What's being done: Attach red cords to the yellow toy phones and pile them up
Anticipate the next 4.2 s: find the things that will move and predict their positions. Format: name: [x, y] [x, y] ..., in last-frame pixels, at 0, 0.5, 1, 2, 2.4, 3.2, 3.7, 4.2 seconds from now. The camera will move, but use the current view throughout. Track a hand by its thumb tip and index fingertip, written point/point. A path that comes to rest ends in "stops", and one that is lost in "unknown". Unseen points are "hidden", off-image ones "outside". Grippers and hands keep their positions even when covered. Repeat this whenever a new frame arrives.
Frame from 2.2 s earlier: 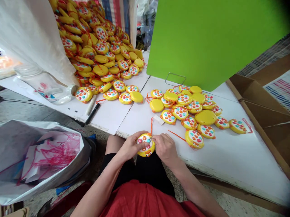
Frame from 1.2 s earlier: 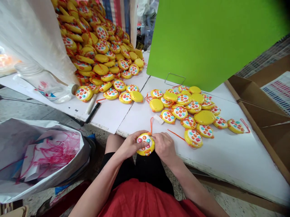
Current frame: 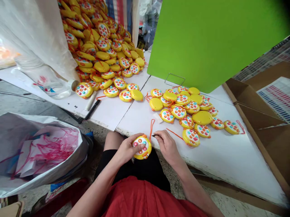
red craft knife: [155, 136] [146, 141] hidden hidden hidden hidden hidden hidden
right hand: [157, 136]/[154, 136] [148, 141]/[145, 141] [145, 141]/[143, 142] [147, 143]/[143, 144] stops

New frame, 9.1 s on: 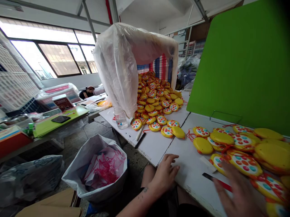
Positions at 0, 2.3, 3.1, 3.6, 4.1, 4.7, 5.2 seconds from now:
yellow toy phone: [155, 127] [193, 174] [193, 174] [194, 176] [193, 176] [192, 172] [216, 164]
left hand: [178, 168]/[180, 158] [197, 181]/[188, 158] [193, 171]/[189, 160] [194, 176]/[190, 160] [198, 186]/[189, 159] [191, 166]/[190, 161] [184, 153]/[184, 148]

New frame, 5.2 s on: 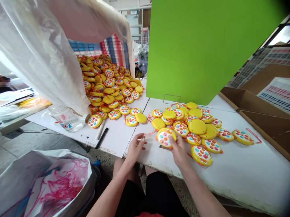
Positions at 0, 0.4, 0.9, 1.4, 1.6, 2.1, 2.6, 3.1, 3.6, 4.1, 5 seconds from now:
yellow toy phone: [166, 138] [181, 120] stops
yellow toy phone: [141, 118] [142, 118] [153, 152] [153, 147] [153, 148] [153, 150] [175, 126] [188, 109] stops
yellow toy phone: [132, 121] [132, 121] [132, 121] [132, 121] [132, 121] [132, 121] [132, 121] [147, 139] [155, 151] [155, 149] [159, 149]
left hand: [144, 138]/[144, 133] [139, 120]/[143, 116] [150, 145]/[153, 140] [156, 155]/[146, 138] [153, 151]/[148, 139] [148, 146]/[150, 141] [140, 130]/[136, 123] [147, 147]/[146, 141] [153, 150]/[151, 140] [159, 159]/[150, 139] [169, 170]/[154, 134]
right hand: [170, 137]/[171, 130] [156, 148]/[152, 144] [157, 150]/[155, 142] [160, 147]/[158, 141] [162, 145]/[157, 139] [153, 158]/[158, 137] [178, 131]/[178, 125] [160, 144]/[157, 138] [159, 150]/[157, 139] [161, 148]/[157, 139] unknown

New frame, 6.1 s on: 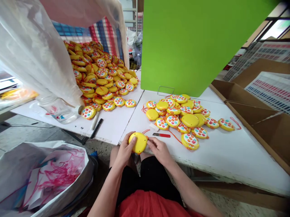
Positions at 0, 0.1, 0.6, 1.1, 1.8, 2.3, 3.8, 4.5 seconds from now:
red craft knife: [162, 135] [155, 133] [156, 139] [156, 140] [145, 151] [156, 138] [149, 140] [148, 140]
left hand: [135, 137]/[135, 133] [137, 139]/[135, 132] [137, 138]/[135, 131] [141, 142]/[135, 131] [148, 149]/[145, 151] [104, 146]/[104, 136] [145, 152]/[141, 133] [148, 151]/[142, 133]
right hand: [149, 140]/[146, 138] [155, 137]/[152, 134] [160, 140]/[158, 136] [159, 141]/[158, 141] [148, 153]/[148, 155] [157, 141]/[155, 140] [153, 142]/[149, 142] [151, 142]/[149, 143]

